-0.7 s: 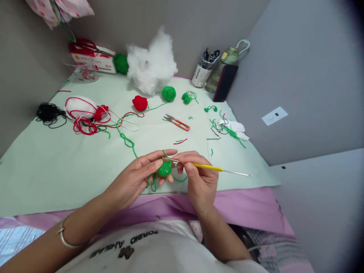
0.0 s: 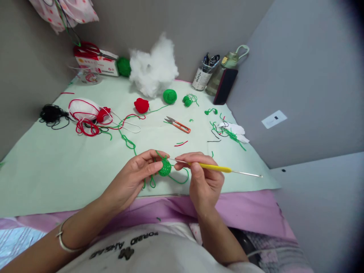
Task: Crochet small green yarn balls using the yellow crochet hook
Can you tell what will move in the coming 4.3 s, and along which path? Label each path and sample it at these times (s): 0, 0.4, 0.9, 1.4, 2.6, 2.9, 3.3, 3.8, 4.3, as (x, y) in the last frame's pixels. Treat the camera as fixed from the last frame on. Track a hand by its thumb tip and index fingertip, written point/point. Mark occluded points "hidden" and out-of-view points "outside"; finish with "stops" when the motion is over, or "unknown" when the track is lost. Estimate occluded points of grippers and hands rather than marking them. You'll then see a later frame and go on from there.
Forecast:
yellow crochet hook: (215, 168) (211, 168) (200, 192) (197, 194) (192, 157) (189, 145) (187, 146) (186, 161) (195, 147)
small green crocheted ball: (164, 168) (165, 168) (164, 167) (166, 172) (150, 160) (144, 151) (146, 153) (151, 156) (137, 164)
long green yarn strand: (152, 180) (152, 181) (153, 180) (157, 182) (140, 173) (130, 172) (130, 171) (135, 171) (152, 172)
left hand: (166, 161)/(166, 159) (167, 162)/(165, 161) (166, 163)/(163, 161) (170, 167)/(173, 156) (157, 151)/(163, 130) (144, 139)/(154, 126) (141, 141)/(149, 122) (150, 149)/(146, 120) (138, 149)/(157, 137)
right hand: (192, 162)/(186, 160) (188, 163)/(180, 162) (177, 173)/(168, 167) (175, 172)/(169, 166) (165, 149)/(154, 149) (163, 139)/(155, 140) (160, 140)/(152, 142) (157, 151)/(144, 146) (177, 144)/(168, 149)

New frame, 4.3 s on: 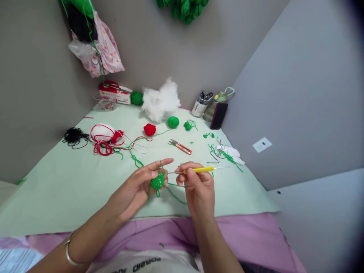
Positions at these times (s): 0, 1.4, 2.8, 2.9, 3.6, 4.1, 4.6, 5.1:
yellow crochet hook: (201, 170) (184, 196) (202, 175) (186, 196) (177, 140) (144, 139) (153, 139) (157, 144)
small green crocheted ball: (158, 181) (168, 182) (173, 176) (173, 184) (175, 154) (165, 150) (168, 153) (172, 155)
orange thread snips: (181, 146) (181, 146) (181, 146) (181, 146) (182, 146) (180, 140) (169, 150) (172, 153)
long green yarn strand: (168, 188) (142, 163) (168, 187) (143, 164) (170, 184) (173, 180) (175, 181) (177, 182)
left hand: (161, 170)/(171, 160) (172, 169)/(171, 156) (176, 170)/(172, 153) (177, 169)/(175, 156) (167, 142)/(163, 145) (154, 141)/(152, 146) (159, 140)/(156, 147) (162, 141)/(158, 149)
right hand: (188, 167)/(182, 170) (171, 179)/(164, 171) (184, 171)/(178, 170) (178, 176)/(172, 172) (183, 149)/(178, 144) (187, 139)/(182, 143) (168, 153)/(170, 155) (166, 158)/(168, 159)

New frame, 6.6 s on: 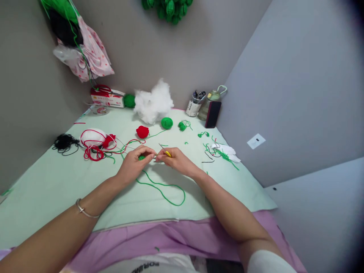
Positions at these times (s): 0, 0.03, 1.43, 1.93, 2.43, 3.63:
yellow crochet hook: (168, 153) (168, 153) (179, 144) (197, 132) (166, 153) (169, 159)
small green crocheted ball: (142, 158) (142, 158) (145, 153) (188, 129) (183, 123) (183, 123)
long green yarn strand: (158, 187) (158, 187) (154, 186) (151, 184) (147, 183) (151, 187)
left hand: (155, 156)/(155, 157) (155, 157)/(155, 157) (150, 146)/(151, 156) (134, 137)/(139, 142) (118, 131)/(127, 134) (120, 162)/(122, 160)
right hand: (156, 158)/(157, 163) (157, 157)/(157, 162) (164, 145)/(163, 151) (191, 128)/(190, 132) (153, 158)/(153, 159) (157, 172)/(165, 175)

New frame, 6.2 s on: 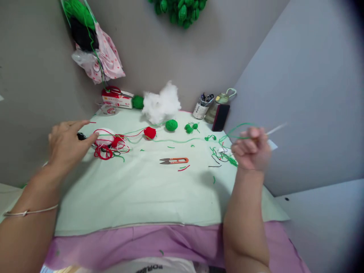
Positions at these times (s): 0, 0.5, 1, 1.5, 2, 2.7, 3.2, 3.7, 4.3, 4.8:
yellow crochet hook: (262, 135) (194, 149) (196, 156) (195, 173) (196, 170) (190, 175) (191, 177) (191, 177) stops
long green yarn strand: (227, 134) (165, 152) (157, 158) (170, 166) (171, 169) (166, 168) (166, 170) (169, 172) (170, 170) (173, 174)
left hand: (101, 133)/(96, 127) (158, 152)/(152, 159) (146, 150)/(144, 140) (171, 165)/(174, 169) (169, 165)/(170, 169) (171, 172)/(172, 174) (171, 177)/(173, 168) (174, 180)/(175, 173) (175, 177)/(174, 168) (174, 175)/(174, 172)
right hand: (239, 125)/(229, 139) (178, 151)/(179, 162) (181, 153)/(180, 164) (174, 169)/(172, 179) (185, 163)/(184, 173) (168, 176)/(171, 176) (170, 175)/(172, 175) (171, 174)/(173, 177) (172, 174)/(172, 176) (174, 171)/(174, 174)

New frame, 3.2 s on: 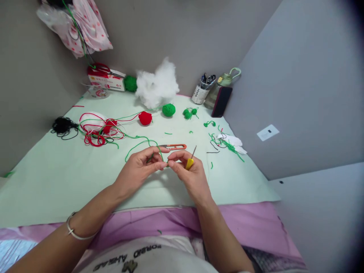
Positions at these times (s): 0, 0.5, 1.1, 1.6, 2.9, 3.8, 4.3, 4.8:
yellow crochet hook: (189, 163) (190, 163) (190, 164) (193, 164) (204, 173) (211, 191) (196, 195) (209, 163)
long green yarn strand: (162, 156) (166, 159) (167, 157) (170, 160) (164, 157) (165, 158) (168, 160) (171, 167)
left hand: (168, 164)/(170, 154) (172, 167)/(173, 159) (173, 163)/(171, 154) (171, 162)/(171, 159) (168, 160)/(167, 147) (174, 161)/(171, 151) (176, 165)/(174, 155) (176, 173)/(175, 165)
right hand: (167, 161)/(169, 161) (168, 160)/(170, 164) (169, 160)/(170, 162) (171, 158)/(171, 161) (185, 167)/(185, 167) (188, 173)/(183, 170) (179, 174)/(171, 170) (192, 164)/(184, 170)

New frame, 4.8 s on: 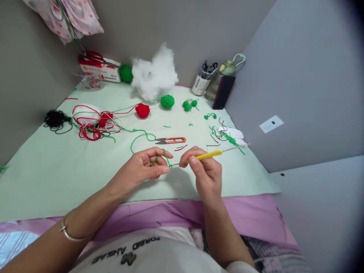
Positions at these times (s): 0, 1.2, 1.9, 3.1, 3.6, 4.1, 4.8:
yellow crochet hook: (208, 155) (192, 183) (203, 172) (213, 165) (202, 166) (208, 158) (203, 158)
left hand: (173, 167)/(172, 159) (174, 159)/(175, 148) (174, 159)/(177, 151) (173, 158)/(175, 149) (175, 159)/(177, 151) (171, 158)/(174, 150) (176, 161)/(180, 151)
right hand: (189, 156)/(181, 164) (175, 167)/(167, 159) (182, 163)/(175, 157) (190, 160)/(180, 158) (181, 162)/(173, 159) (192, 156)/(184, 158) (188, 156)/(180, 157)

